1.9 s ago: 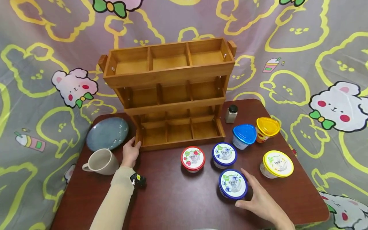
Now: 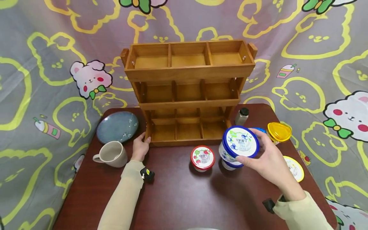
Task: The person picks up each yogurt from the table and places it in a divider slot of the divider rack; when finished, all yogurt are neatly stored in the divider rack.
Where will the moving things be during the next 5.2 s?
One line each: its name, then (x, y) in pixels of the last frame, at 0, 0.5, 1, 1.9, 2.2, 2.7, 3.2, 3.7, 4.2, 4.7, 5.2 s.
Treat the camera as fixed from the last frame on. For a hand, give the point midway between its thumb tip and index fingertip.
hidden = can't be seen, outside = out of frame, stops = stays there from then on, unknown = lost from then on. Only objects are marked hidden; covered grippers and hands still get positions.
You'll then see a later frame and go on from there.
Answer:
blue-rimmed blueberry yogurt cup: (239, 145) (187, 125) (164, 124) (161, 130) stops
right hand: (243, 143) (189, 122) (165, 119) (162, 128) (162, 127) (183, 129) (199, 156) (202, 158) stops

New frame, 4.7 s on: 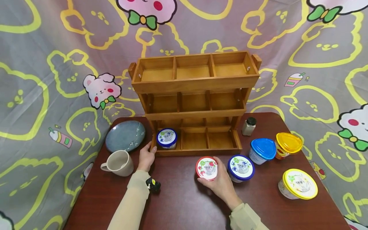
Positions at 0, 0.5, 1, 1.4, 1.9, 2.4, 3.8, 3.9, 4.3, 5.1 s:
red-rimmed strawberry yogurt cup: (207, 169) (207, 169) (207, 170) (207, 169) (207, 170) (203, 151) (193, 136) stops
right hand: (206, 169) (206, 169) (206, 169) (206, 169) (206, 168) (203, 150) (193, 134) (193, 134) (194, 135) (197, 133)

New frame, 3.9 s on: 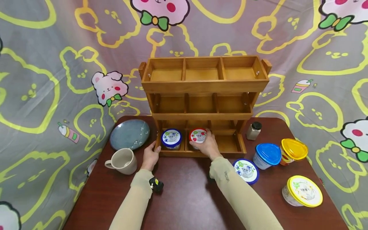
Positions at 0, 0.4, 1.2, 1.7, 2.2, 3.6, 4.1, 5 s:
right hand: (199, 136) (199, 137) (203, 134) (242, 150) (252, 170) (246, 169) (246, 169) (249, 168)

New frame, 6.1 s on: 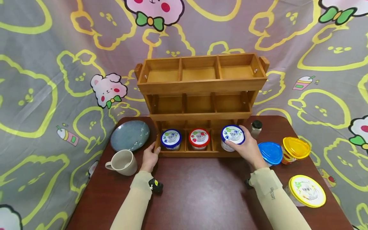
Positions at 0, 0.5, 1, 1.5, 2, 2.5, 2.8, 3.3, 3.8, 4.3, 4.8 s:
right hand: (234, 133) (230, 133) (227, 137) (227, 137) (234, 136) (288, 158) (308, 180) (303, 185) (307, 185) stops

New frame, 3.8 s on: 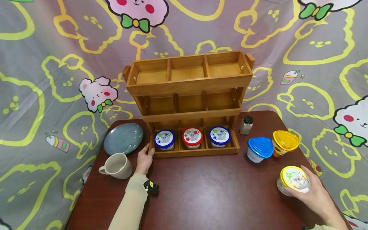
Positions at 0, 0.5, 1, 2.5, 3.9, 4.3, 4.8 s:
yellow-rimmed round yogurt cup: (294, 181) (294, 180) (294, 179) (219, 69) (151, 65) stops
right hand: (296, 176) (298, 176) (297, 176) (216, 65) (148, 61) (146, 64) (183, 41)

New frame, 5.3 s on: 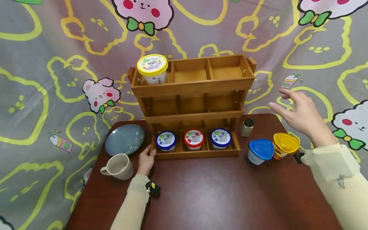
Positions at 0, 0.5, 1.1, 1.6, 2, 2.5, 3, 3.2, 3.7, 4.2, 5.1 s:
orange yogurt cup with yellow teardrop lid: (285, 146) (285, 146) (301, 140) (301, 140) (301, 143) (302, 141) (326, 120) (328, 112) (285, 104) (259, 78) (192, 53)
right hand: (275, 97) (297, 137) (290, 140) (290, 142) (291, 143) (295, 140) (305, 120) (302, 113) (288, 97) (265, 67) (191, 40)

